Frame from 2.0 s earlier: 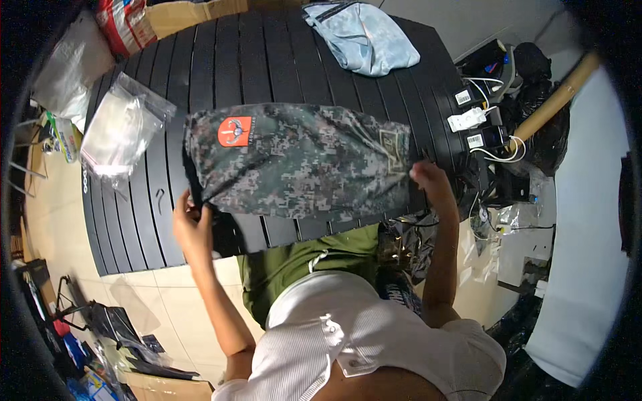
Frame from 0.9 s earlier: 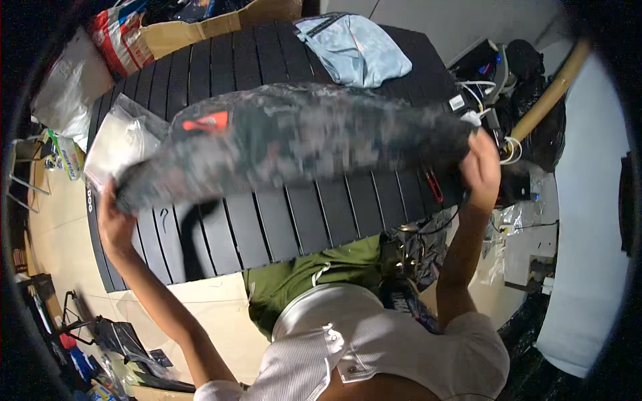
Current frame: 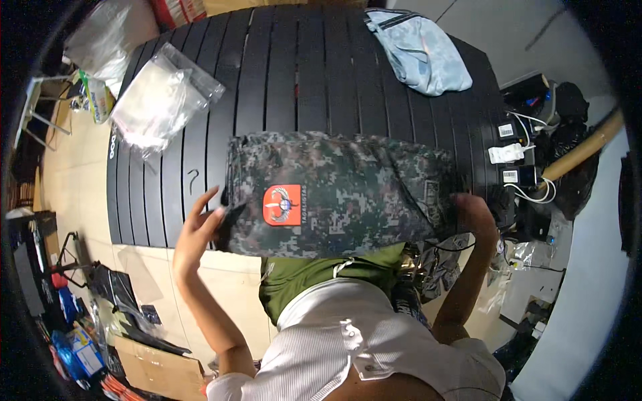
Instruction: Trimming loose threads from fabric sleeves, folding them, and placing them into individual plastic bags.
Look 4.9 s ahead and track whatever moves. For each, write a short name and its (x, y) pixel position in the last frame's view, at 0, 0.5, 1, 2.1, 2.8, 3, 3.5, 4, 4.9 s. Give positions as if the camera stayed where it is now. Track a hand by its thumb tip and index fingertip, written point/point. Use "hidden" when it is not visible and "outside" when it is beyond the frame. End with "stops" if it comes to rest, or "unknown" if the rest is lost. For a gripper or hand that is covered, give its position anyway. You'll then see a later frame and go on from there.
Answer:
camouflage fabric sleeve with orange patch: (339, 194) (341, 203) (336, 201) (320, 188) (319, 186) (319, 185) (311, 183) (309, 203) (323, 196)
red-handled thread snips: (471, 197) (467, 196) (459, 199) (222, 233) (227, 222) (229, 222) (229, 225) (217, 218) (246, 225)
left hand: (221, 210)/(215, 187) (217, 218)/(209, 190) (245, 192)/(242, 170) (262, 219)/(248, 176) (261, 222)/(241, 176) (261, 228)/(245, 177) (259, 230)/(243, 178) (248, 206)/(239, 192) (250, 208)/(242, 194)
right hand: (459, 199)/(456, 201) (473, 202)/(471, 201) (463, 195)/(470, 192) (291, 216)/(289, 208) (279, 219)/(294, 199) (275, 219)/(293, 198) (285, 228)/(301, 203) (316, 195)/(337, 188) (290, 223)/(295, 212)

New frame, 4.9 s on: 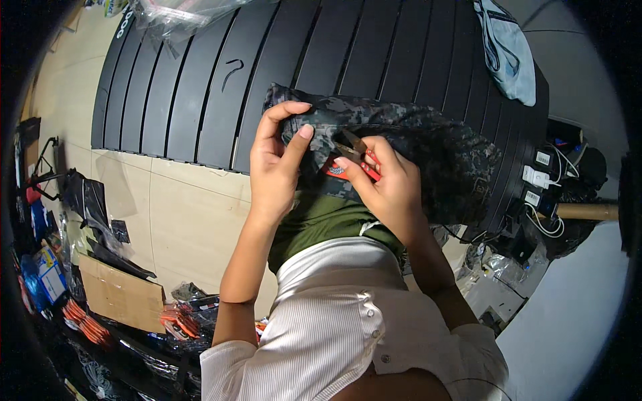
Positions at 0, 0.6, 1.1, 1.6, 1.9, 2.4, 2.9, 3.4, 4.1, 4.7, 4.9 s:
camouflage fabric sleeve with orange patch: (413, 148) (414, 149) (414, 149) (417, 149) (405, 151) (414, 152) (420, 152) (419, 152) (378, 150) (386, 150) (380, 149)
red-handled thread snips: (361, 158) (362, 161) (361, 160) (364, 161) (344, 188) (371, 169) (373, 162) (370, 161) (399, 164) (445, 158) (442, 163)
left hand: (311, 129)/(304, 107) (311, 133)/(307, 112) (315, 135)/(315, 114) (315, 134)/(316, 113) (313, 133)/(310, 106) (330, 146)/(316, 104) (335, 155)/(323, 109) (331, 158)/(326, 109) (329, 138)/(319, 115) (326, 139)/(319, 97) (296, 130)/(288, 97)
right hand: (348, 163)/(357, 151) (347, 166)/(361, 152) (347, 165)/(360, 151) (348, 165)/(364, 150) (330, 193)/(349, 167) (354, 171)/(366, 161) (352, 160)/(367, 154) (352, 161)/(367, 155) (375, 163)/(385, 151) (432, 151)/(440, 147) (430, 153)/(439, 149)

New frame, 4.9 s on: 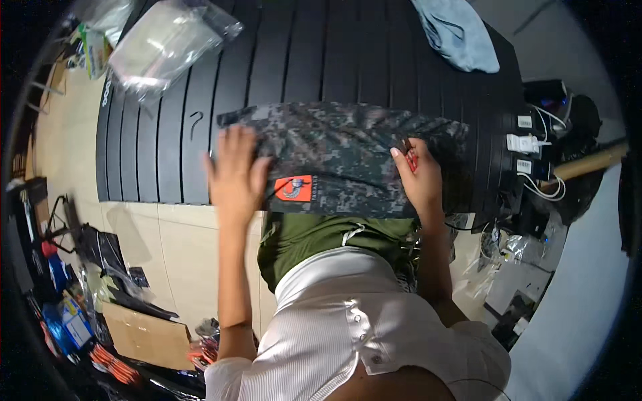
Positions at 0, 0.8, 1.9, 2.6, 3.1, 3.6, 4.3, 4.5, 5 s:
camouflage fabric sleeve with orange patch: (346, 158) (348, 159) (348, 159) (346, 159) (365, 153) (361, 153) (341, 158) (348, 159) (347, 162)
red-handled thread snips: (410, 156) (402, 150) (401, 150) (402, 150) (298, 148) (286, 142) (463, 135) (483, 143) (485, 147)
left hand: (260, 159)/(247, 132) (278, 133)/(275, 128) (284, 134)/(280, 129) (259, 124)/(256, 122) (261, 122)/(249, 104) (264, 123)/(251, 107) (160, 167)/(146, 148) (272, 141)/(268, 113) (246, 145)/(230, 114)
right hand: (395, 150)/(405, 144) (390, 151)/(400, 135) (389, 150)/(399, 135) (388, 150)/(401, 132) (291, 161)/(309, 152) (277, 150)/(297, 148) (463, 137)/(453, 143) (477, 148)/(465, 148) (469, 144)/(470, 145)

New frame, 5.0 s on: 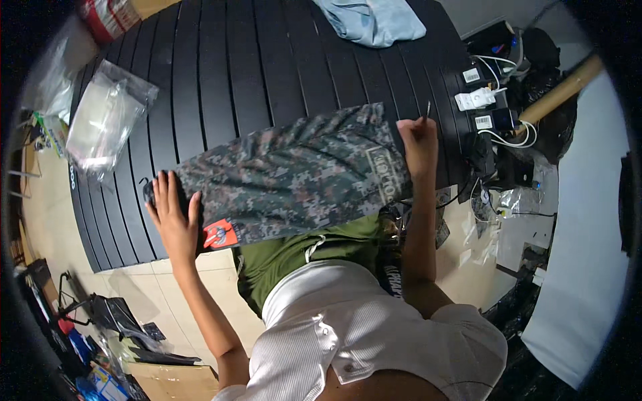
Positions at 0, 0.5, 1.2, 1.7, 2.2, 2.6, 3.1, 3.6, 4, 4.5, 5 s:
camouflage fabric sleeve with orange patch: (291, 180) (278, 182) (271, 185) (272, 188) (273, 186) (268, 186) (262, 184) (284, 191) stops
red-handled thread snips: (427, 118) (387, 115) (397, 125) (396, 131) (400, 134) (400, 135) (407, 135) (382, 145) (380, 144) (374, 142) (379, 149)
left hand: (194, 195)/(171, 172) (184, 180)/(175, 164) (353, 150)/(351, 136) (364, 152)/(362, 134) (362, 151)/(360, 139) (353, 143)/(352, 137) (354, 127)/(351, 125) (352, 122)/(349, 124) (355, 122)/(349, 125) (354, 124)/(349, 125) (351, 119)/(350, 121)
right hand: (409, 121)/(411, 121) (365, 125)/(378, 122) (371, 135)/(385, 130) (371, 137)/(385, 133) (373, 148)/(388, 136) (371, 151)/(387, 138) (383, 135)/(391, 136) (372, 152)/(392, 153) (369, 147)/(386, 148) (362, 143)/(380, 145) (367, 150)/(387, 153)

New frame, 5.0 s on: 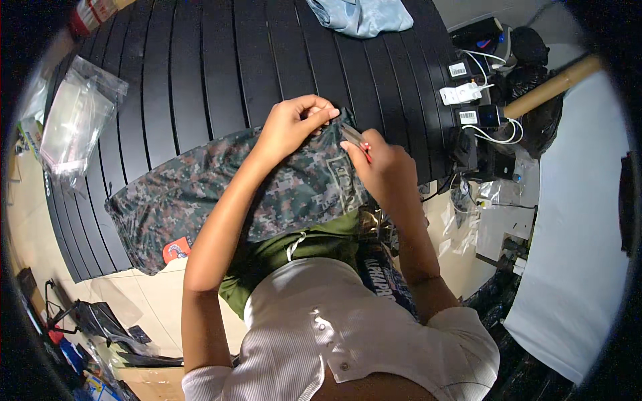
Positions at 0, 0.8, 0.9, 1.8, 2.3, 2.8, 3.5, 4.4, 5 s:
camouflage fabric sleeve with orange patch: (261, 190) (251, 191) (251, 191) (246, 187) (244, 189) (260, 209) (257, 173) (235, 126) (247, 76)
red-handled thread snips: (361, 145) (365, 137) (392, 138) (415, 133) (427, 152) stops
left hand: (332, 112)/(330, 115) (307, 93)/(308, 94) (233, 90)/(235, 85) (127, 227)/(122, 226) (125, 233)/(129, 243) (91, 277)/(99, 269) (83, 195)/(88, 202) (28, 206)/(30, 199) (35, 123)/(34, 115)
right hand: (348, 145)/(370, 149) (354, 137)/(371, 146) (378, 132)/(391, 144) (409, 120)/(422, 120) (349, 148)/(357, 140) (427, 133)/(426, 123) (416, 95)/(412, 77) (465, 92)/(466, 70) (455, 58)/(449, 48)

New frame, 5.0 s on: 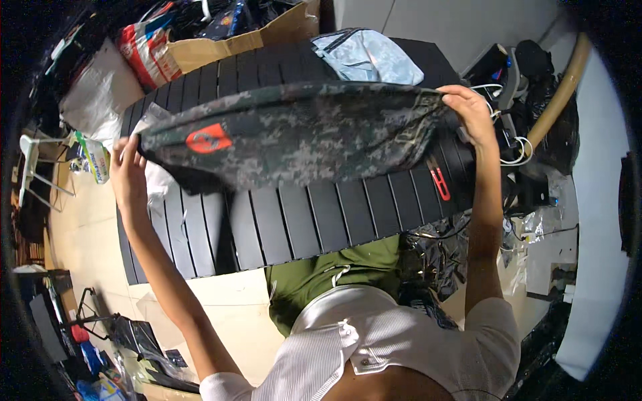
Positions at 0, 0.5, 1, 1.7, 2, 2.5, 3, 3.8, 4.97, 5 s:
camouflage fabric sleeve with orange patch: (299, 135) (303, 171) (308, 196) (308, 181) (308, 182) (310, 182) (303, 182) (305, 182) (338, 161) (343, 156)
left hand: (129, 142)/(127, 137) (186, 229)/(183, 224) (178, 247)/(176, 244) (192, 184)/(188, 176) (192, 184)/(189, 173) (230, 193)/(219, 173) (324, 182)/(335, 173) (365, 150)/(379, 151) (404, 131)/(412, 124) (414, 120)/(423, 113)
right hand: (446, 98)/(440, 91) (431, 176)/(425, 172) (432, 181)/(431, 165) (405, 142)/(405, 133) (406, 142)/(405, 138) (390, 153)/(393, 134) (397, 155)/(414, 160) (429, 149)/(421, 148) (420, 193)/(362, 200) (417, 183)/(362, 179)

